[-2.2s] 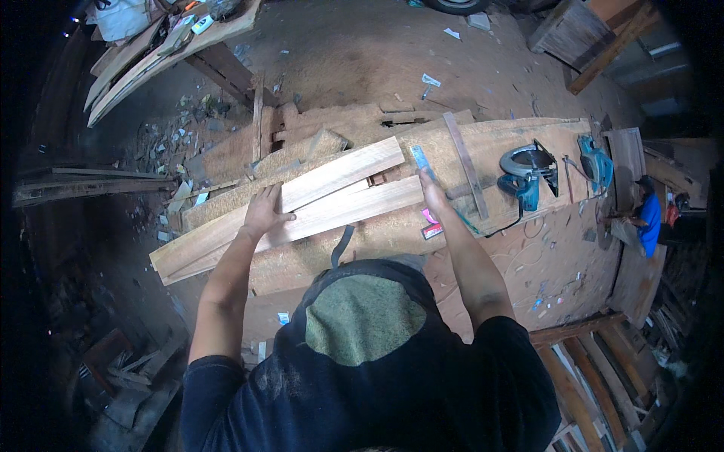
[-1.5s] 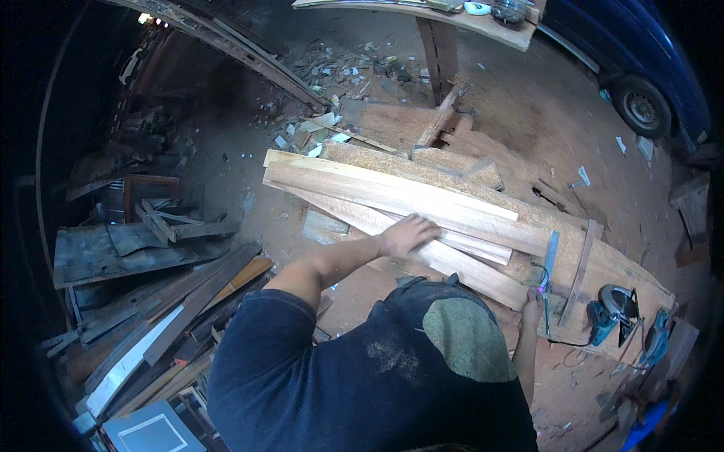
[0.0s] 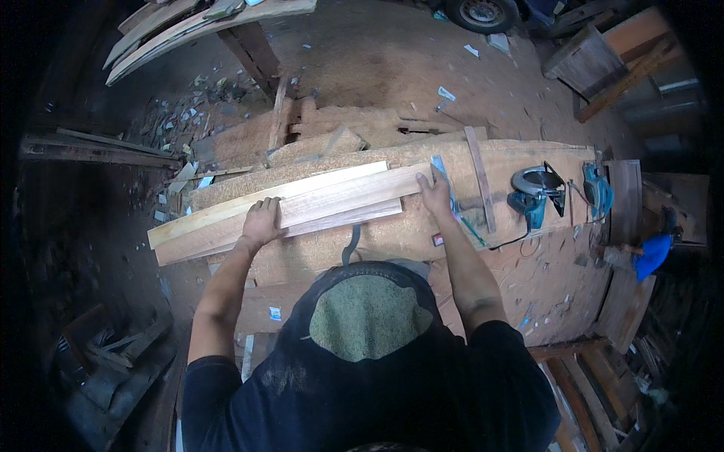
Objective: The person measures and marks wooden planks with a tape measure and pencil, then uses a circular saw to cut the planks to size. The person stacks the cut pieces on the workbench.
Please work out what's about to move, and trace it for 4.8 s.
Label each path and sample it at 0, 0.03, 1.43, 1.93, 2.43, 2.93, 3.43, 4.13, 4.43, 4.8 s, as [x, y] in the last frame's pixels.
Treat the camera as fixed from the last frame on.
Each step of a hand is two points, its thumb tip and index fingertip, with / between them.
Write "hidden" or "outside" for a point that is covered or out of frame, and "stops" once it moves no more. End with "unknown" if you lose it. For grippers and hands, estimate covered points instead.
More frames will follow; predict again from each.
long pinkish wooden plank: [300, 209] [300, 208] [325, 188] [341, 181] [328, 185] [323, 186] [325, 186] [327, 185] [325, 187] [322, 189]
wooden cross-shaped saw guide: [481, 179] [481, 179] [481, 179] [475, 175] [454, 170] [431, 177] [421, 177] [409, 178] [388, 169] [385, 167]
left hand: [284, 232]/[276, 199] [285, 231]/[277, 198] [387, 192]/[378, 154] [385, 189]/[379, 152] [387, 191]/[379, 155] [386, 189]/[383, 156] [385, 187]/[382, 154] [386, 188]/[379, 155] [378, 202]/[374, 162] [380, 209]/[379, 166]
right hand: [419, 176]/[431, 164] [420, 174]/[433, 163] [465, 214]/[464, 209] [478, 213]/[488, 204] [449, 221]/[460, 211] [427, 235]/[442, 223] [418, 237]/[432, 225] [412, 236]/[426, 221] [395, 223]/[408, 209] [415, 213]/[427, 203]

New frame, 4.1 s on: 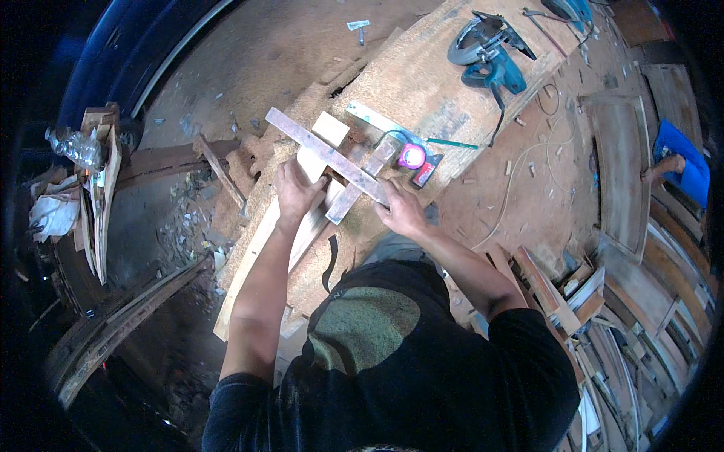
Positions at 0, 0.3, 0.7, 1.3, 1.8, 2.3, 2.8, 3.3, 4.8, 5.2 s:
long pinkish wooden plank: [269, 224] [267, 228] [267, 230] [271, 240] [266, 241] [271, 229] [273, 227] [268, 237] [265, 243] [267, 237]
wooden cross-shaped saw guide: [329, 156] [308, 163] stops
teal circular saw: [489, 53] [489, 53] [489, 53] [488, 48] [480, 66] [472, 69] [471, 68] [464, 68] [466, 70] [474, 75]
left hand: [322, 180]/[293, 158] [322, 199]/[290, 170] [330, 202]/[297, 169] stops
right hand: [378, 204]/[381, 179] [353, 204]/[357, 180] [361, 182]/[368, 162] [483, 55]/[474, 62] [482, 89]/[491, 95] [467, 100]/[481, 83] [463, 91]/[474, 43] [469, 89]/[486, 65] [488, 100]/[477, 103] [478, 119]/[477, 110]

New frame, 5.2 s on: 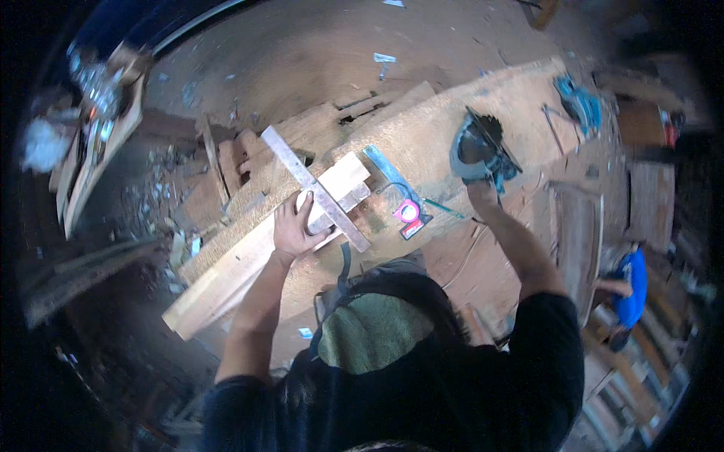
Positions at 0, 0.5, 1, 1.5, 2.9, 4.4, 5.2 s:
long pinkish wooden plank: [260, 249] [266, 234] [258, 242] [251, 257] [250, 260] [251, 255] [258, 248]
wooden cross-shaped saw guide: [316, 189] [318, 193] [317, 189] [313, 181] stops
teal circular saw: [482, 151] [526, 175] [453, 247] [368, 239] [358, 227] [339, 201] [361, 206]
right hand: [472, 190]/[473, 182] [498, 170]/[504, 158] [441, 253]/[447, 240] [381, 267]/[386, 251] [376, 255]/[378, 242] [355, 239]/[360, 221] [342, 233]/[349, 210]

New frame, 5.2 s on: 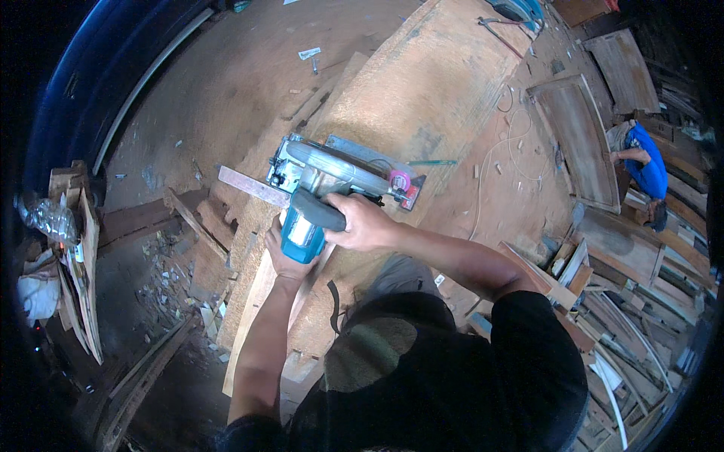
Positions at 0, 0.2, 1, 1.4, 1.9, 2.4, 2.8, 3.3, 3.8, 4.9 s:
long pinkish wooden plank: [262, 285] [263, 287] [268, 290] [272, 288] [271, 303] [274, 291] [274, 291] [274, 291] [266, 320] [200, 442]
wooden cross-shaped saw guide: [275, 197] [275, 197] [270, 194] [259, 192] [296, 209] [317, 200] [343, 161] [399, 114] [387, 105] [387, 105]
teal circular saw: [322, 192] [325, 194] [327, 194] [322, 192] [389, 199] [486, 67] [459, 81] stops
left hand: [323, 243]/[290, 212] [326, 243]/[292, 214] [332, 248]/[308, 221] [331, 248]/[304, 226] [329, 247]/[293, 215] [353, 242]/[329, 237] [388, 189]/[364, 172] [637, 392]/[678, 327] [443, 405]/[443, 373] outside/[182, 449]
right hand: [327, 232]/[324, 206] [325, 233]/[321, 203] [316, 229]/[314, 205] [306, 227]/[305, 201] [397, 183]/[388, 154] [450, 93]/[449, 88] [397, 186]/[388, 158] [387, 173]/[381, 144] [307, 164]/[314, 153] [290, 403]/[224, 374]

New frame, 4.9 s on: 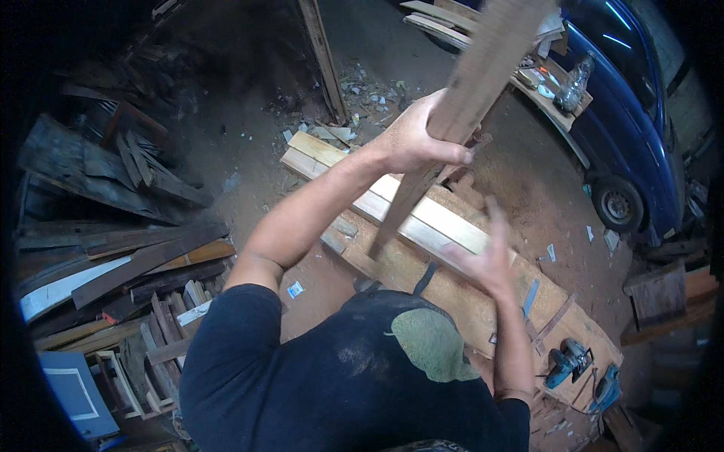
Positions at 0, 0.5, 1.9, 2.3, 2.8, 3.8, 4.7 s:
long pinkish wooden plank: [447, 130] [380, 162] [399, 222] [403, 223] [408, 202] [393, 191] [356, 164]
long pinkish wooden plank: hidden hidden hidden hidden [393, 229] [379, 215] [346, 174]
left hand: [468, 163]/[473, 113] [409, 199]/[427, 182] [293, 151]/[309, 148] [282, 153]/[309, 144] [276, 147]/[295, 138] [272, 145]/[292, 140] [348, 181]/[387, 180]
right hand: [452, 250]/[496, 201] [447, 283]/[476, 255] [490, 284]/[504, 244] [511, 286]/[521, 250] [527, 252]/[517, 244] [519, 246]/[510, 240] [461, 303]/[471, 270]

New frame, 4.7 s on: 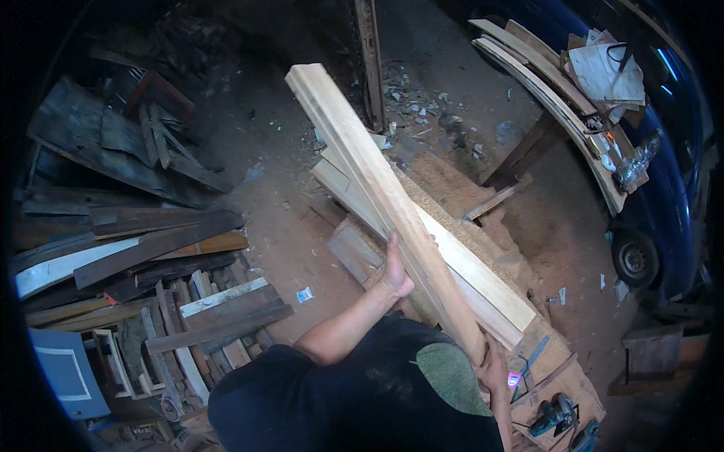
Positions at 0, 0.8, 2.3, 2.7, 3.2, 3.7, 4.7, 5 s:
long pinkish wooden plank: [398, 215] [443, 193] [413, 224] [423, 250] [423, 252] [422, 250] [438, 277] [436, 283]
long pinkish wooden plank: [382, 215] [415, 198] hidden [409, 249] [415, 264] [414, 260] hidden hidden
left hand: [386, 231]/[427, 232] [419, 243]/[453, 243] [404, 223]/[434, 235] [416, 242]/[425, 246] [417, 249]/[410, 262] [348, 169]/[330, 178] [345, 175]/[332, 182] [337, 175]/[328, 182]
right hand: [471, 362]/[490, 333] [469, 381]/[477, 351] [461, 374]/[471, 351] [487, 365]/[505, 341] [511, 345]/[527, 324] [507, 346]/[524, 321] [518, 348]/[543, 342] [533, 364]/[539, 374]

